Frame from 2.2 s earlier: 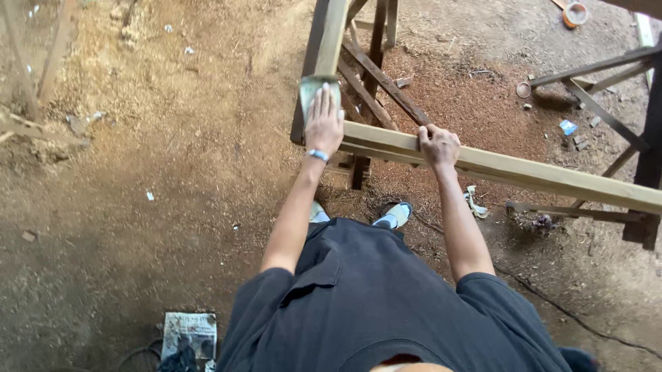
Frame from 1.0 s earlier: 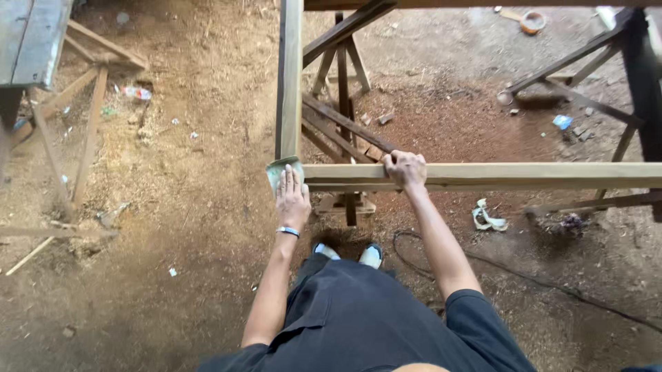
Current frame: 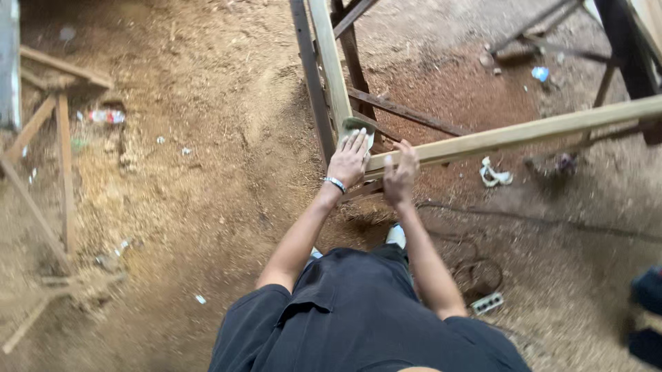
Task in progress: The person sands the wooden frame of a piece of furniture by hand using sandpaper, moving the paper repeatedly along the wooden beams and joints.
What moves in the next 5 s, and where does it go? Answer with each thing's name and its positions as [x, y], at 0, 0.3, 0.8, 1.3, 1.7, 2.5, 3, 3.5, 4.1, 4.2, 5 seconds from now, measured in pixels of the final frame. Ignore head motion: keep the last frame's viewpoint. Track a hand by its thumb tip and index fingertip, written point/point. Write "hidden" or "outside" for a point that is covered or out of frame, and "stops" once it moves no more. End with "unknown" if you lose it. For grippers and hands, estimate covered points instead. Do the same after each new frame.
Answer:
green sandpaper sheet: [357, 134] [359, 133] [367, 119] [343, 79] [367, 55] [365, 57] [362, 66] [346, 106] [332, 102] [326, 82] [332, 89]
left hand: [369, 154]/[365, 135] [365, 159]/[368, 137] [371, 146]/[378, 124] [343, 105]/[352, 85] [354, 75]/[371, 63] [361, 82]/[371, 71] [357, 89]/[369, 72] [331, 124]/[347, 115] [311, 114]/[330, 110] [306, 98]/[325, 91] [312, 109]/[331, 100]
right hand: [389, 157]/[397, 146] [384, 154]/[405, 140] [385, 151]/[414, 137] [374, 149]/[408, 140] [397, 135]/[426, 143] [396, 129]/[423, 137] [402, 139]/[429, 145] [382, 142]/[410, 150] [360, 140]/[381, 149] [355, 144]/[376, 156] [352, 146]/[375, 156]

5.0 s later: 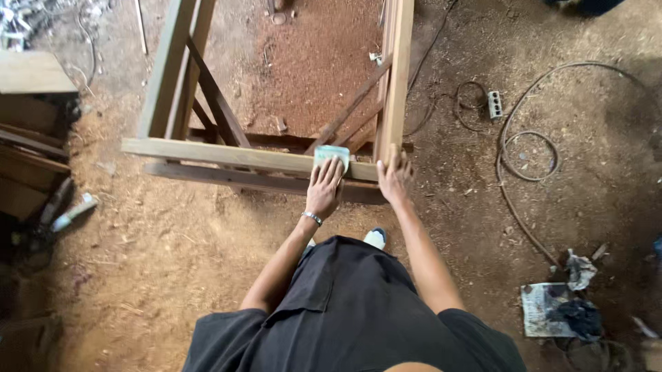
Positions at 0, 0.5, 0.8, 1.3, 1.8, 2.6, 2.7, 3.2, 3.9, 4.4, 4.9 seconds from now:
green sandpaper sheet: [331, 159] [341, 163] [354, 170] [314, 172] [284, 166] [274, 162] [300, 164] [312, 158] [300, 151] [318, 161] [312, 146]
left hand: [342, 183]/[340, 163] [351, 186]/[348, 167] [366, 189]/[359, 170] [334, 181]/[323, 163] [302, 181]/[294, 164] [295, 176]/[285, 161] [319, 183]/[310, 164] [326, 176]/[322, 159] [318, 167]/[310, 150] [329, 183]/[327, 164] [320, 170]/[323, 146]
right hand: [380, 162]/[396, 144] [380, 169]/[387, 148] [378, 171]/[385, 150] [379, 172]/[384, 152] [382, 175]/[392, 153] [381, 176]/[391, 154] [382, 173]/[392, 152] [381, 168]/[391, 147] [371, 169]/[379, 147] [372, 170]/[379, 149] [381, 152]/[385, 137]

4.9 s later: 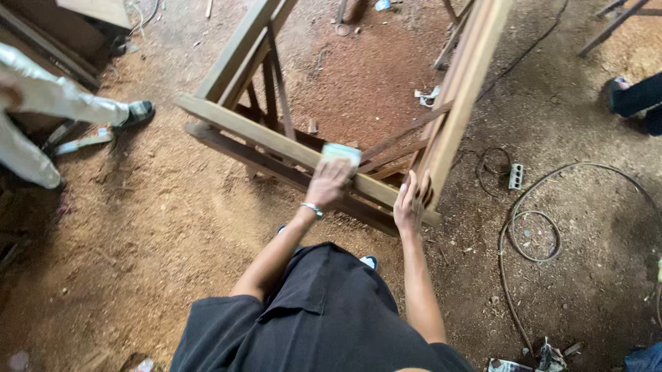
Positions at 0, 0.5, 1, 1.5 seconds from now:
green sandpaper sheet: [340, 158] [303, 136] [317, 152] [315, 146]
left hand: [340, 183]/[351, 161] [313, 157]/[313, 139] [318, 175]/[325, 154] [325, 170]/[322, 150]
right hand: [405, 184]/[413, 171] [407, 177]/[402, 182] [401, 179]/[396, 184] [379, 174]/[377, 182]

